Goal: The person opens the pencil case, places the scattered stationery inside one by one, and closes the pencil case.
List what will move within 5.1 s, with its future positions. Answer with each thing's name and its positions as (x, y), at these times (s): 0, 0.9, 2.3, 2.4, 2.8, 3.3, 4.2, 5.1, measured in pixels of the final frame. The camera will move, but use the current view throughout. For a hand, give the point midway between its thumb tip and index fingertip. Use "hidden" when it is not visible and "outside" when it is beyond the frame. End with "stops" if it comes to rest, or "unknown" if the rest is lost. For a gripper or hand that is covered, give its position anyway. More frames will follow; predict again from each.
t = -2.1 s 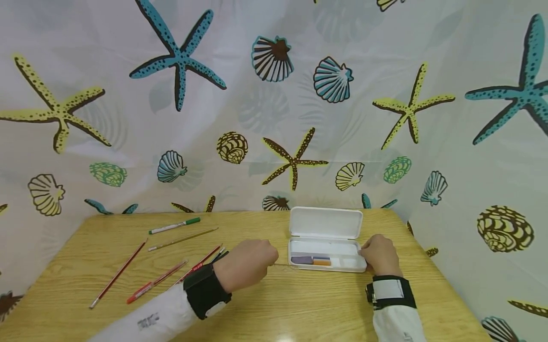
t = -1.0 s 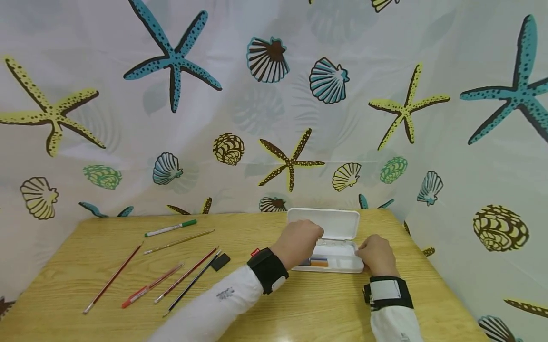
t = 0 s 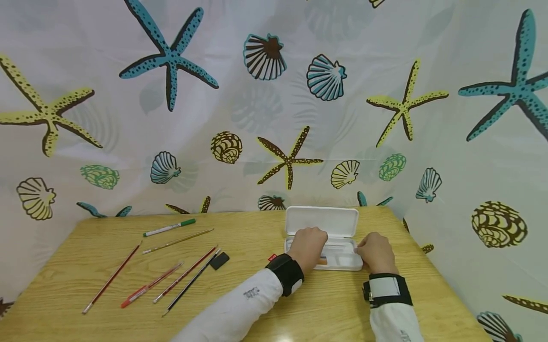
clear plastic ruler: (330, 242) (328, 246) (318, 248) stops
left hand: (323, 249) (319, 246) (288, 230) (283, 229) (260, 229) (237, 237) (227, 250) (229, 250)

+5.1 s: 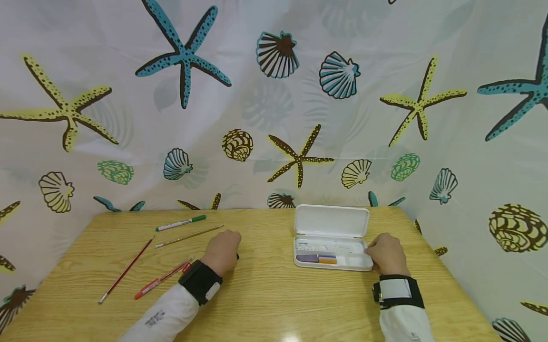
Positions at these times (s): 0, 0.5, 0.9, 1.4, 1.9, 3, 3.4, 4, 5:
black eraser: (237, 256) (237, 257) (237, 257) (238, 258) (252, 254) (314, 241) (334, 236) (351, 238) (359, 256)
left hand: (239, 247) (238, 249) (239, 250) (238, 253) (253, 248) (311, 236) (330, 232) (345, 234) (354, 254)

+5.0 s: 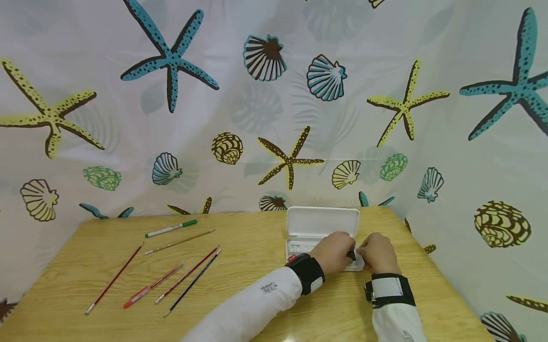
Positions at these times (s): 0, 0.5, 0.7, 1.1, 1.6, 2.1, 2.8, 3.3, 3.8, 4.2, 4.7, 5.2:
left hand: (346, 253) (351, 253) (350, 255) (349, 257) (345, 254) (333, 249) (274, 230) (229, 225) (202, 234) (202, 249) (208, 264) (210, 272)

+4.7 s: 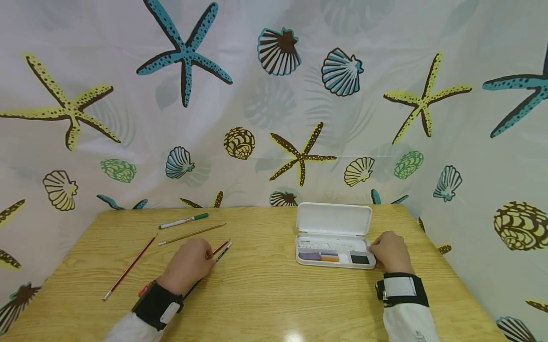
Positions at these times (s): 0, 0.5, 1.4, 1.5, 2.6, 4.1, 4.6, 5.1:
dark blue pencil: (207, 271) (211, 271) (220, 271) (221, 271) (257, 238) (330, 223) (346, 233) (341, 241)
left hand: (219, 258) (221, 265) (227, 266) (228, 266) (262, 234) (327, 220) (340, 230) (337, 238)

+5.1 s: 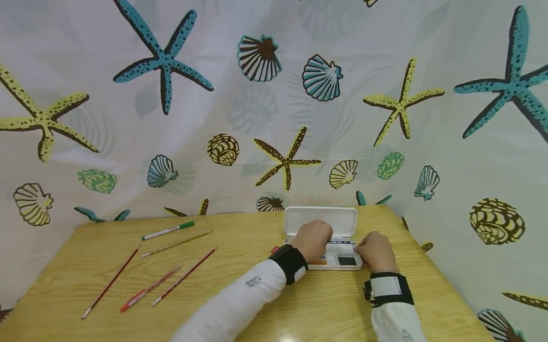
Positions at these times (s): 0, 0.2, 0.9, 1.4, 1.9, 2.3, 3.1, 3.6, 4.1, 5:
red striped pencil: (185, 276) (185, 276) (185, 276) (185, 276) (185, 276) (185, 276) (185, 276) (185, 276) (192, 263) (201, 263)
left hand: (324, 240) (323, 243) (323, 249) (324, 250) (309, 237) (281, 226) (220, 238) (204, 252) (200, 259) (215, 256)

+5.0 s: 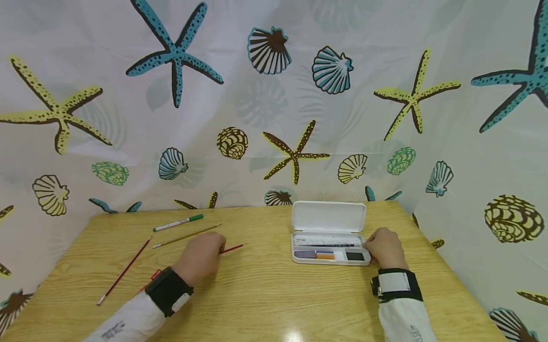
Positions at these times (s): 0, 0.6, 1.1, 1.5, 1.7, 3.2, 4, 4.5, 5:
red striped pencil: (216, 255) (222, 244) (244, 231) (263, 224) (276, 224) (333, 241) (329, 242) stops
left hand: (224, 249) (239, 240) (257, 230) (274, 224) (287, 223) (329, 239) (331, 246) (316, 236) (300, 227)

